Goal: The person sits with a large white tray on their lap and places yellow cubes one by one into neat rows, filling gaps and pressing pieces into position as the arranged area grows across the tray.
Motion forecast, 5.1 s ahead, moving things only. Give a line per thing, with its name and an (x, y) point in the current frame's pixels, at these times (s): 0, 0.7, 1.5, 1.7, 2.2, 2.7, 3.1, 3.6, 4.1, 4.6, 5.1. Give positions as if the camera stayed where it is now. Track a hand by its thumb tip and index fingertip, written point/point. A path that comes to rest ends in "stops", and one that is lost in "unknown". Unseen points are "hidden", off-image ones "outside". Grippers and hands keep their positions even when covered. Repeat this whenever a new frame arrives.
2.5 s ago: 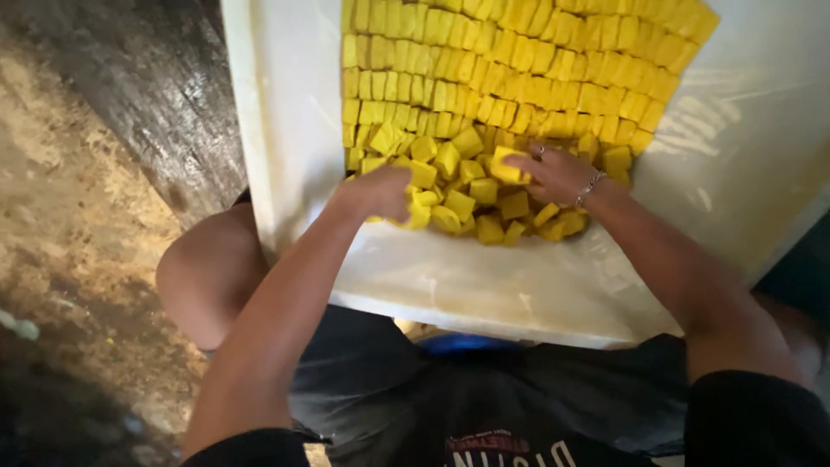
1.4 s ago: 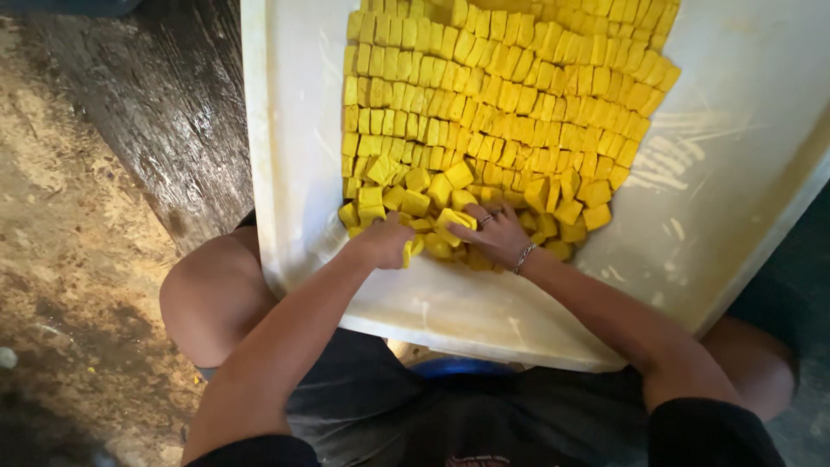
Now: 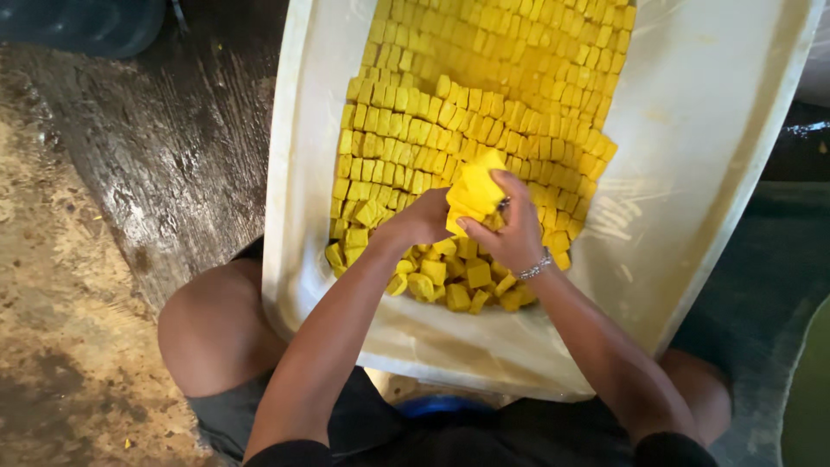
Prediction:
stack of yellow tofu cubes: (476, 189) (452, 154) (477, 176) (477, 174) (472, 148) (450, 122) (432, 102) (409, 75) (409, 75) (409, 75) hidden
small bunch of yellow tofu cubes: hidden hidden (398, 163) (398, 163) (398, 163) (398, 163) (398, 163) (398, 163) (398, 163) (389, 177) (402, 114)
left hand: (469, 232)/(475, 203) (431, 200)/(409, 183) (452, 168)/(460, 164) (452, 168)/(463, 162) (446, 133)/(465, 137) (411, 15)/(409, 29) (425, 38)/(417, 71) (418, 35)/(413, 41) (340, 91)/(312, 19) (338, 87)/(317, 17) (344, 85)/(319, 6)
right hand: (467, 223)/(503, 171) (442, 178)/(473, 143) (471, 192)/(497, 172) (473, 203)/(499, 175) (453, 194)/(491, 147) (420, 102)/(408, 73) (429, 87)/(435, 89) (427, 132)/(436, 135) (423, 180)/(436, 171) (406, 200)/(400, 177) (413, 129)/(421, 100)

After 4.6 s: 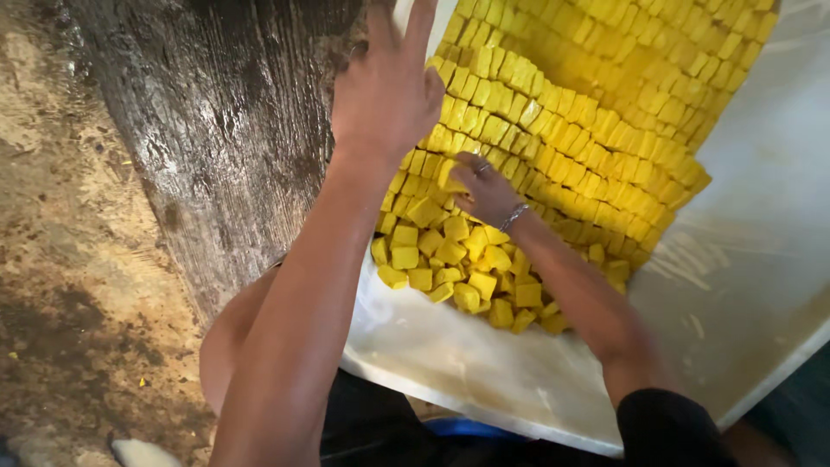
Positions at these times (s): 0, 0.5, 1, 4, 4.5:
small bunch of yellow tofu cubes: (454, 176) (485, 110) (453, 42) hidden hidden
right hand: (458, 196)/(457, 171) (483, 121)/(500, 90) (455, 61)/(445, 44) (436, 242)/(446, 204) (432, 246)/(437, 206)

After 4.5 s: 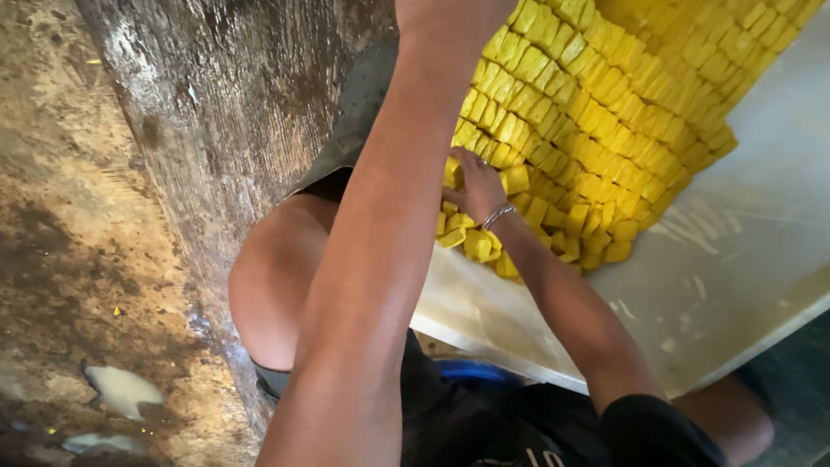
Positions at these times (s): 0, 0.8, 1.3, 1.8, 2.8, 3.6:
small stack of yellow tofu cubes: (453, 173) (429, 137) (497, 118) (687, 104) hidden hidden
right hand: (442, 192)/(452, 149) (421, 155)/(423, 120) (490, 119)/(528, 84) (698, 121)/(686, 84) (591, 194)/(602, 208) (586, 199)/(600, 203)

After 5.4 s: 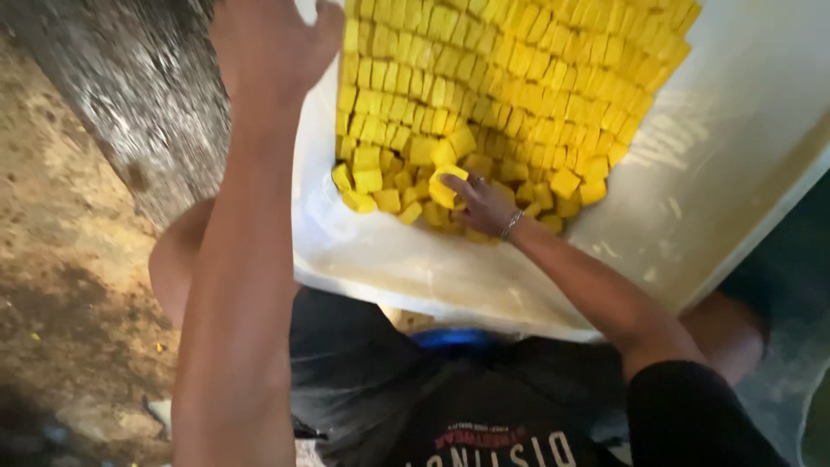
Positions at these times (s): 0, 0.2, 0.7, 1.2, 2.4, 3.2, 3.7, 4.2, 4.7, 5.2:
stack of yellow tofu cubes: (447, 185) (443, 179) (491, 159) (484, 208) outside hidden hidden outside hidden hidden
left hand: (328, 0)/outside (313, 8)/outside (420, 160)/(422, 152) (437, 222)/(443, 216) outside outside outside outside outside (403, 132)/(404, 113)
right hand: (451, 214)/(438, 174) (448, 211)/(434, 164) (479, 195)/(491, 145) (495, 224)/(470, 215) (597, 11)/(568, 1) outside outside (573, 16)/outside unknown

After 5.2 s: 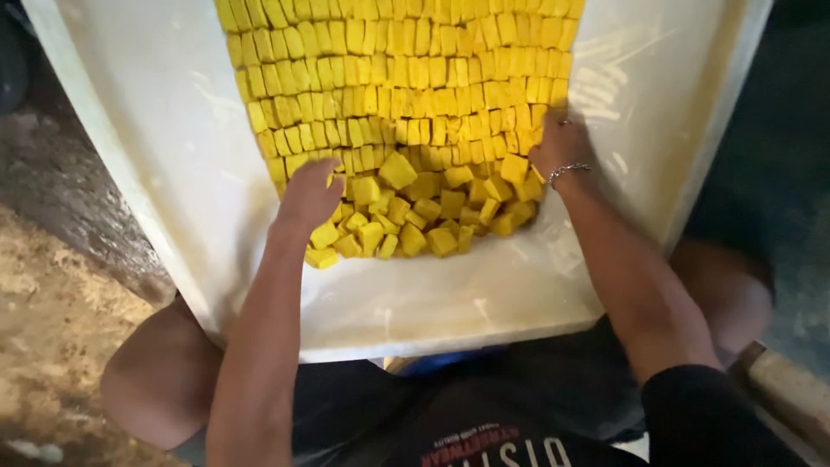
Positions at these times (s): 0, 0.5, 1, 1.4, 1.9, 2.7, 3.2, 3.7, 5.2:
stack of yellow tofu cubes: hidden (518, 165) (512, 167) (504, 167) (395, 167) (342, 192) (352, 165) outside outside
yellow tofu cube: hidden (411, 171) (333, 144) (332, 233) (336, 237) (342, 244) (363, 232) (359, 240) hidden
left hand: (344, 176)/(340, 157) (412, 181)/(401, 154) (342, 154)/(332, 130) (336, 227)/(336, 211) (338, 234)/(338, 220) (353, 245)/(339, 239) (373, 243)/(349, 236) (370, 244)/(350, 241) outside
right hand: (532, 147)/(541, 124) (512, 175)/(512, 154) (488, 185)/(513, 152) (486, 174)/(510, 142) (386, 181)/(386, 143) (371, 205)/(333, 190) (362, 188)/(343, 141) outside (362, 3)/outside

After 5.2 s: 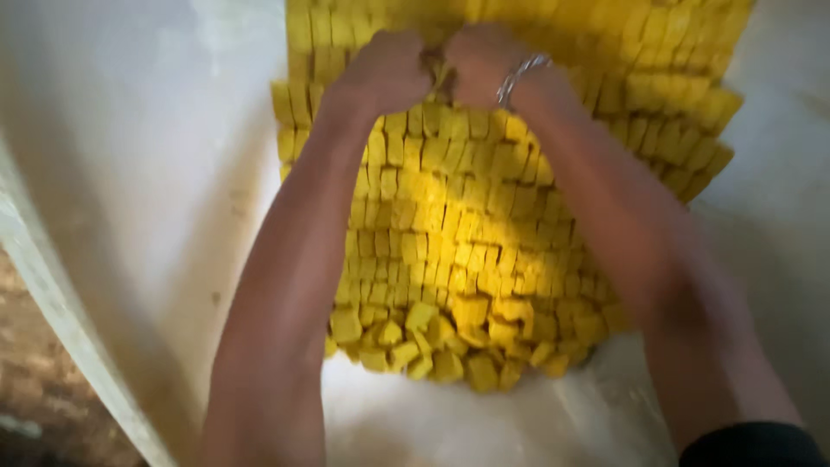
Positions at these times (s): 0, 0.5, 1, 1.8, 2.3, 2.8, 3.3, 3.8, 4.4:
small bunch of yellow tofu cubes: hidden hidden hidden hidden (539, 315) (563, 323) (555, 308) (485, 332) (517, 305)
yellow tofu cube: hidden hidden hidden hidden hidden (393, 310) (423, 339) (426, 337) (415, 305)
left hand: (424, 71)/(431, 60) (333, 191)/(327, 163) (205, 365)/(145, 351) (233, 349)/(169, 340) (382, 325)/(384, 314) (381, 332)/(386, 320) (412, 341)/(411, 325) (412, 339)/(424, 311) (411, 317)/(383, 294)
right hand: (447, 90)/(440, 64) (514, 245)/(511, 242) (523, 296)/(506, 275) (737, 255)/(739, 262) (523, 305)/(542, 290) (547, 328)/(573, 310) (542, 309)/(572, 289) (473, 348)/(491, 315) (512, 322)/(527, 286)

